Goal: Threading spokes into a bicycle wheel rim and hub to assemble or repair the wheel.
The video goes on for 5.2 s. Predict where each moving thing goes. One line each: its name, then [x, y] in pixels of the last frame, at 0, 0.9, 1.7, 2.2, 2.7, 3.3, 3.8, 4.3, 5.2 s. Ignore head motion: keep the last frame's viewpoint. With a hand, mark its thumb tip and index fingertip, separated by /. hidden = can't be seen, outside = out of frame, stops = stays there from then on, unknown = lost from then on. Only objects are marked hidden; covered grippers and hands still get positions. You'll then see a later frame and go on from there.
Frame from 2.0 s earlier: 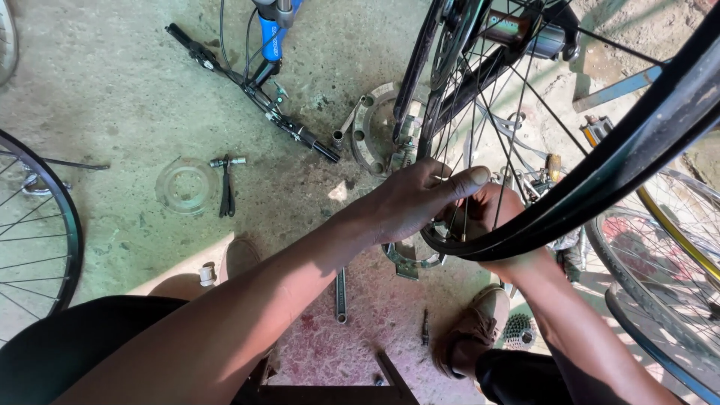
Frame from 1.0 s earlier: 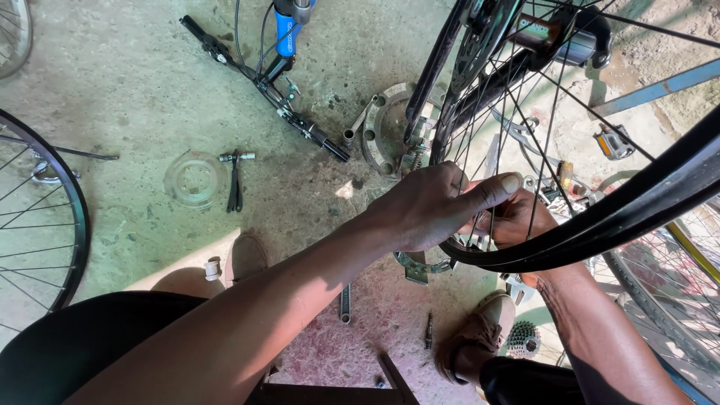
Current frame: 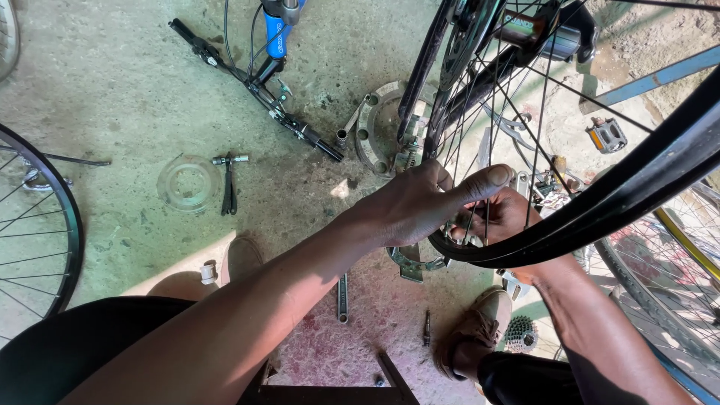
left hand: [492, 176]/[450, 205] [502, 177]/[447, 231] [499, 175]/[440, 236] [512, 166]/[449, 237] [510, 165]/[451, 235] [516, 168]/[449, 218] [522, 164]/[452, 233] stops
right hand: [443, 211]/[448, 219] [459, 221]/[460, 216] [446, 216]/[453, 224] [459, 220]/[463, 222] [461, 220]/[465, 219] [464, 226]/[459, 230] [460, 224]/[462, 234] stops

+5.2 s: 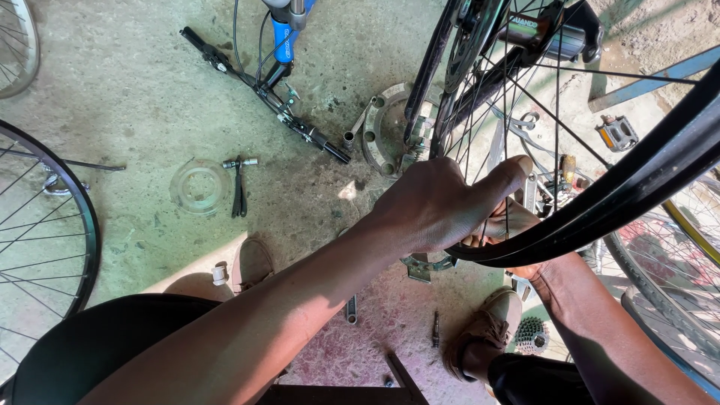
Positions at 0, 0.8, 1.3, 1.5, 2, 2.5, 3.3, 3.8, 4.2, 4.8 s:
left hand: [521, 162]/[454, 230] [507, 174]/[444, 221] [477, 192]/[443, 181] [472, 190]/[444, 183] [469, 194]/[439, 216] [474, 194]/[438, 208] [457, 147]/[454, 184] [468, 198]/[454, 186] [462, 199]/[443, 197] [460, 191]/[440, 189]
right hand: [460, 223]/[468, 227] [470, 217]/[475, 221] [455, 205]/[459, 201] [449, 203]/[452, 207] [445, 205]/[438, 208] [457, 211]/[476, 213] [460, 205]/[464, 207] [456, 200]/[459, 201] [458, 202]/[458, 204] [462, 195]/[464, 205]

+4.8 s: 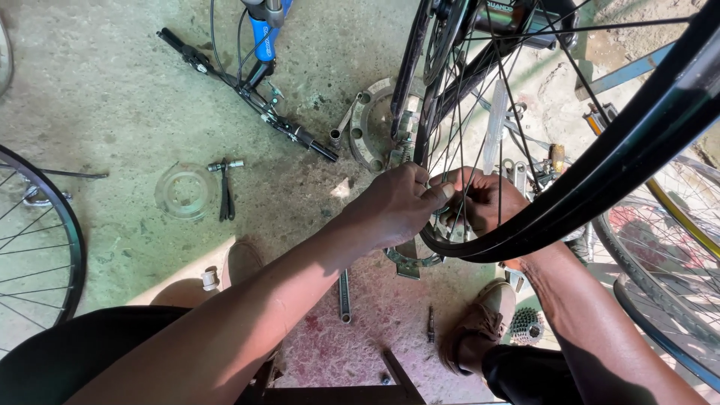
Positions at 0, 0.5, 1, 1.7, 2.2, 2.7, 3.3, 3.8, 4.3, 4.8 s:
small round metal spoke wrench: [440, 194] [447, 193] [448, 210] [445, 204] [472, 200] [445, 206] [436, 205] [437, 211] [433, 201] [447, 196]
left hand: [442, 187]/[423, 185] [447, 194]/[429, 188] [450, 215]/[428, 195] [456, 211]/[431, 195] [458, 182]/[449, 204] [453, 195]/[440, 195] [423, 209]/[431, 197] [414, 211]/[432, 204] [404, 204]/[424, 206] [419, 197]/[424, 188]
right hand: [447, 190]/[450, 200] [457, 200]/[455, 204] [445, 213]/[444, 217] [436, 187]/[439, 189] [473, 201]/[480, 205] [447, 202]/[455, 205] [445, 198]/[450, 204] [433, 206]/[441, 213] [448, 205]/[452, 210] [467, 187]/[457, 182]

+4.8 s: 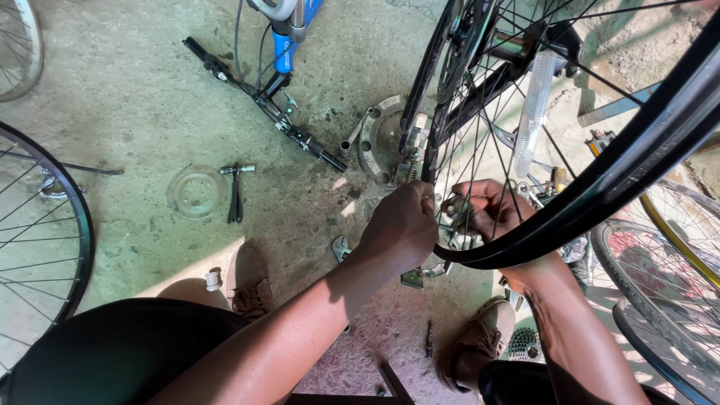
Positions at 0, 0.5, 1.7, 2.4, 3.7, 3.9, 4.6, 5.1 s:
left hand: [429, 206]/[434, 199] [446, 194]/[438, 203] [455, 190]/[439, 201] [458, 198]/[438, 198] [493, 193]/[455, 235] [492, 173]/[433, 171] [473, 175]/[456, 198] [489, 172]/[459, 203]
right hand: [474, 201]/[465, 196] [451, 208]/[449, 206] [444, 217]/[464, 217] [467, 208]/[463, 206] [448, 222]/[457, 222] [453, 225]/[462, 224] [452, 212]/[459, 208] [455, 213]/[459, 209]

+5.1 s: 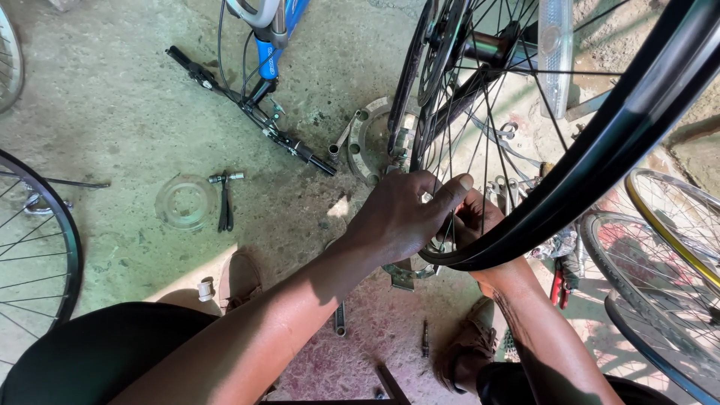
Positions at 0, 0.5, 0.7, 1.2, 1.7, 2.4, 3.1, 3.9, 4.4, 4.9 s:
small round metal spoke wrench: [448, 216] [448, 226] [443, 225] [446, 228] [447, 224] [446, 221] [431, 218] hidden hidden hidden
left hand: [468, 178]/[443, 207] [463, 173]/[434, 216] [441, 154]/[440, 209] [446, 198]/[431, 196] [451, 200]/[435, 208] [449, 197]/[435, 203] [444, 195]/[439, 194] [469, 186]/[433, 211] [473, 189]/[441, 205] [435, 176]/[426, 212]
right hand: [442, 216]/[446, 212] [446, 201]/[446, 197] [449, 200]/[450, 196] [464, 207]/[463, 200] [464, 220]/[467, 202] [434, 204]/[433, 207] [467, 201]/[469, 204] [453, 212]/[453, 220] [452, 209]/[454, 217] [457, 207]/[458, 215]

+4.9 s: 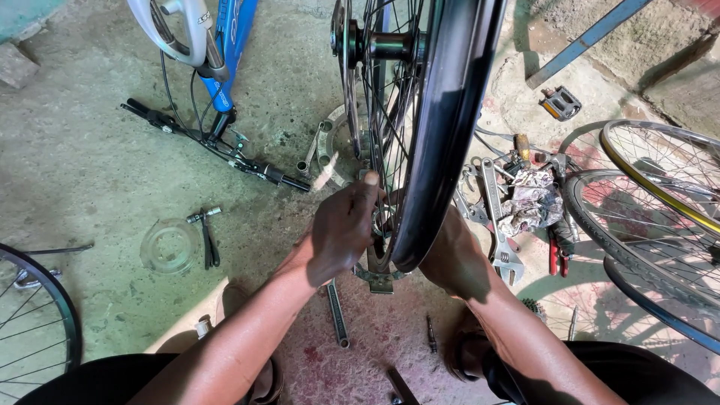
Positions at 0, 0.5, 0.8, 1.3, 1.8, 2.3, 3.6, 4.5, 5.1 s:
small round metal spoke wrench: hidden hidden hidden hidden hidden hidden [383, 209] [385, 218] [382, 224]
left hand: [370, 178]/[377, 213] [378, 238]/[373, 237] [384, 229]/[385, 236] [372, 224]/[372, 225] [373, 217]/[375, 218] [371, 217]/[377, 217] [373, 207]/[376, 211] [374, 227]/[373, 233] [379, 241]/[382, 239]
right hand: [400, 203]/[406, 210] [412, 213]/[419, 214] [415, 218]/[419, 219] [408, 214]/[417, 225] [413, 223]/[416, 239] [426, 202]/[427, 211] [427, 224]/[424, 226] [425, 229]/[423, 226] [395, 221]/[390, 210]

